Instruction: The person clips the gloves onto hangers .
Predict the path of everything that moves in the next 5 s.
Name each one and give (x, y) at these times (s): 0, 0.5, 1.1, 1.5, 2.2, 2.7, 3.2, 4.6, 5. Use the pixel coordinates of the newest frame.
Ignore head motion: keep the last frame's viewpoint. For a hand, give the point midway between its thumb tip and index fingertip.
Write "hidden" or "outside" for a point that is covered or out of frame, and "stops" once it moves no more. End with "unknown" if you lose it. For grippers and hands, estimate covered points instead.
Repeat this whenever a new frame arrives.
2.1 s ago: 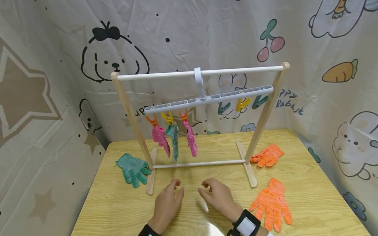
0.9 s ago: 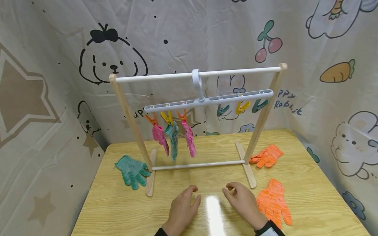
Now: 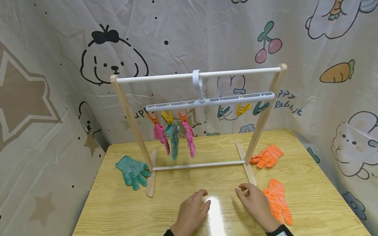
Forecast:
orange glove: (276, 201) (276, 201) (269, 205) (267, 206) (267, 206) (265, 208) (262, 210) (245, 215) (237, 213)
left hand: (204, 195) (208, 195) (209, 196) (209, 197) (210, 197) (209, 197) (208, 193) (207, 187) (207, 184)
right hand: (230, 186) (241, 185) (256, 192) (258, 192) (260, 192) (257, 195) (254, 199) (237, 204) (230, 203)

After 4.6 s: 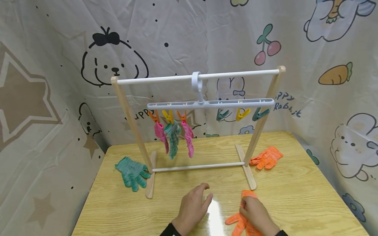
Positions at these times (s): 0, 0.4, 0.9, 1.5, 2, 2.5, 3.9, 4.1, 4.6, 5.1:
orange glove: (244, 216) (236, 214) (229, 210) (223, 198) (221, 187) (219, 172) (220, 159) (220, 159) (220, 158) (220, 156)
left hand: (207, 189) (206, 185) (206, 181) (210, 173) (211, 161) (209, 146) (221, 115) (222, 117) stops
right hand: (237, 206) (229, 204) (224, 199) (218, 184) (216, 176) (212, 165) (214, 153) (214, 152) stops

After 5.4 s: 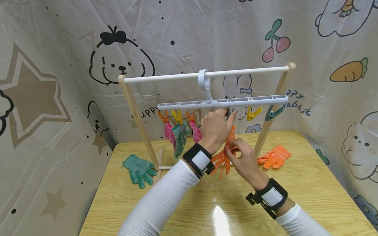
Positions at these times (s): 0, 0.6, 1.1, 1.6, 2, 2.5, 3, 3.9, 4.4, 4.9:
orange glove: (226, 153) (227, 147) (227, 145) (226, 145) (225, 145) (226, 144) (227, 145) (224, 148) (223, 148) (221, 148)
right hand: (221, 147) (222, 143) (222, 141) (222, 139) (221, 137) (221, 138) (221, 138) (221, 140) stops

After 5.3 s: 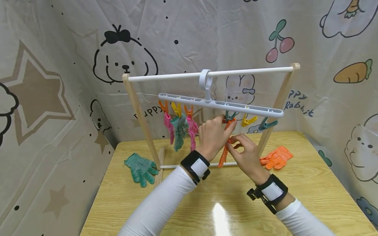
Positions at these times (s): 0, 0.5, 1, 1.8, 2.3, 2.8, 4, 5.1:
orange glove: (226, 147) (226, 142) (222, 139) stops
left hand: (225, 124) (224, 126) (221, 134) (215, 142) (213, 150) (207, 160) (201, 176) (189, 182)
right hand: (223, 142) (223, 142) (225, 142) (223, 152) (222, 157) (221, 160) (216, 179) (208, 190)

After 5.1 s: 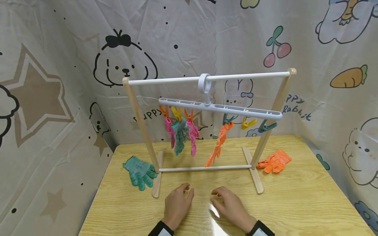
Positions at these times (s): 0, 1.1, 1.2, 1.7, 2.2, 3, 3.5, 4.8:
green glove: (140, 171) (140, 171) (140, 171) (139, 168) (139, 169) (139, 176) (140, 181) (148, 197)
left hand: (188, 185) (156, 173) (154, 172) (144, 166) (141, 170) (138, 177) (139, 181) (147, 198)
right hand: (207, 193) (196, 194) (195, 195) (193, 195) (192, 195) (191, 195) (193, 193) (204, 180)

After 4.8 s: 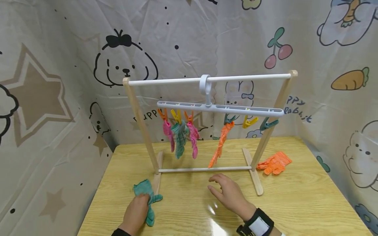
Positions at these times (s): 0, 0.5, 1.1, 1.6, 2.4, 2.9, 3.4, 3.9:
green glove: (147, 197) (151, 203) (157, 205) (161, 204) (162, 191) (170, 185) (180, 179) (189, 176)
left hand: (147, 199) (151, 205) (158, 205) (162, 205) (157, 187) (167, 183) (176, 181) (186, 179)
right hand: (204, 181) (204, 181) (205, 180) (206, 179) (208, 178) (208, 177) (210, 175) (215, 170)

